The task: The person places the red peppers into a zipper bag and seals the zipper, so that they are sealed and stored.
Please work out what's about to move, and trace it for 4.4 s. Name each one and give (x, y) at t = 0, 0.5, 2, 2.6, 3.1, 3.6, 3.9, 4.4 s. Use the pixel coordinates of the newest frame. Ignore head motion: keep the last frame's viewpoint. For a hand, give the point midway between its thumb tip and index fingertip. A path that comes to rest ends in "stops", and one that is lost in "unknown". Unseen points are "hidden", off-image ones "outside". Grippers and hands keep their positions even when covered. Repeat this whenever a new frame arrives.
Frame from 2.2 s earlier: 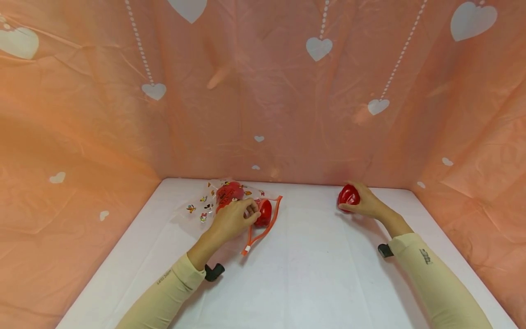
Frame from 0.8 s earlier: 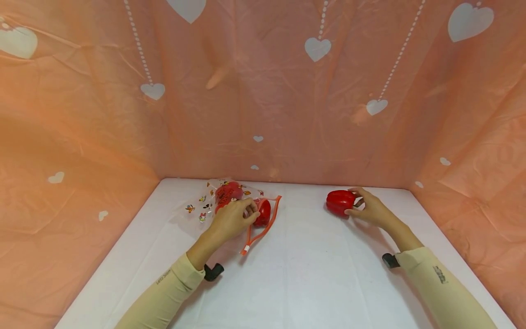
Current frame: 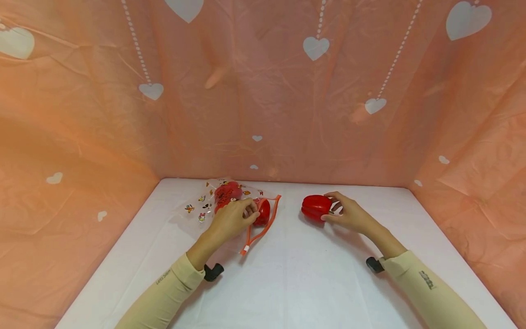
red bell pepper: (316, 208) (305, 211) (278, 218) (267, 220) (260, 221) (254, 221) (250, 221) (243, 223)
right hand: (321, 208) (309, 212) (283, 219) (274, 221) (264, 221) (258, 221) (256, 221) (251, 224)

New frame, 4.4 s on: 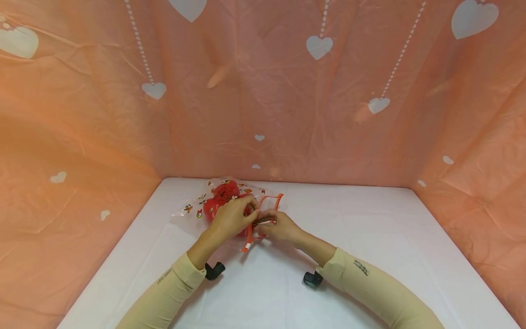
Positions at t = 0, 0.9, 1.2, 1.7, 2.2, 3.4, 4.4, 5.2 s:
left hand: (256, 213) (247, 223) (240, 234) (233, 249) (234, 262) (238, 259) (235, 256) (232, 257)
right hand: (253, 224) (260, 240) (256, 248) (248, 256) (244, 256) (241, 255) (239, 253) (246, 244)

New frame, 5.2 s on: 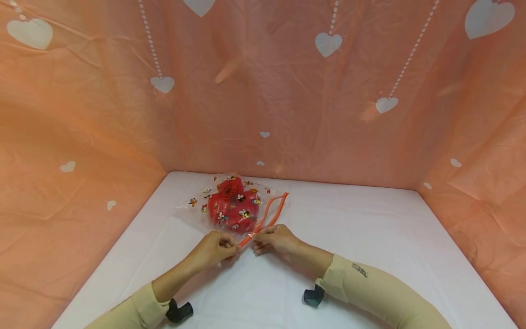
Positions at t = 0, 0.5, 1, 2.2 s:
right hand: (249, 240) (258, 229) (266, 220) (279, 203)

